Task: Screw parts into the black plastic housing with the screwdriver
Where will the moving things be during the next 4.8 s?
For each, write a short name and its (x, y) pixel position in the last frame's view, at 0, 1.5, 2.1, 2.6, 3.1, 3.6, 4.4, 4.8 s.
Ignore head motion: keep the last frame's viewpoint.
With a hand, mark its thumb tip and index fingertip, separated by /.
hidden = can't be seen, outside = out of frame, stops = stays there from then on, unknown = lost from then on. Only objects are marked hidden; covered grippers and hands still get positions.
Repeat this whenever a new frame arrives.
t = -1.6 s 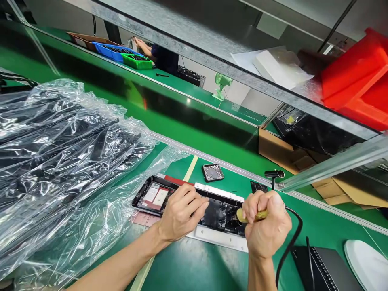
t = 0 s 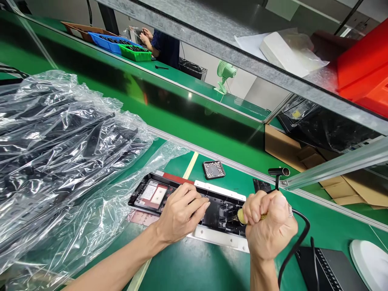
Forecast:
left hand: (205, 203)/(209, 203) (198, 192)/(203, 191) (199, 193)/(201, 196) (199, 193)/(199, 200) stops
right hand: (278, 192)/(265, 216) (274, 191)/(265, 216) (273, 192)/(263, 217) (272, 193)/(263, 217) (272, 194)/(264, 219) (269, 194)/(263, 218) (271, 197)/(264, 220) (272, 196)/(263, 219)

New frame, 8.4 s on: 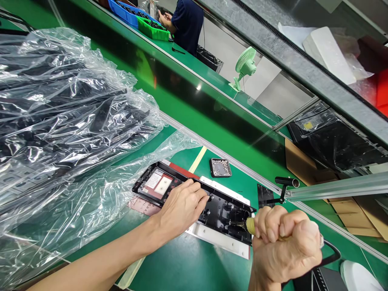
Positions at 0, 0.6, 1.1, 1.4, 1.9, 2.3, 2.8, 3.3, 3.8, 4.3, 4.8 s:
right hand: (294, 217)/(286, 240) (294, 215)/(285, 238) (293, 214)/(283, 237) (292, 214)/(282, 236) (296, 214)/(283, 236) (294, 214)/(283, 236) (295, 213)/(283, 236) (294, 212)/(283, 235) (293, 214)/(285, 236) (302, 212)/(286, 236) (299, 213)/(287, 236)

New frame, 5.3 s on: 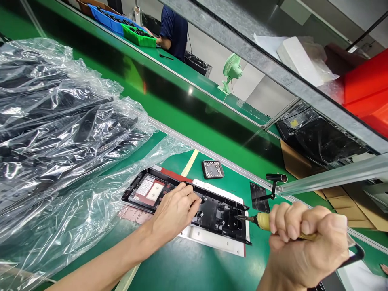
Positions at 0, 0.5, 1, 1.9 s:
yellow-handled corded screwdriver: (278, 224) (261, 209) (256, 205) (258, 200)
right hand: (317, 211)/(308, 235) (288, 189)/(287, 211) (279, 186)/(279, 209) (278, 176)/(267, 199)

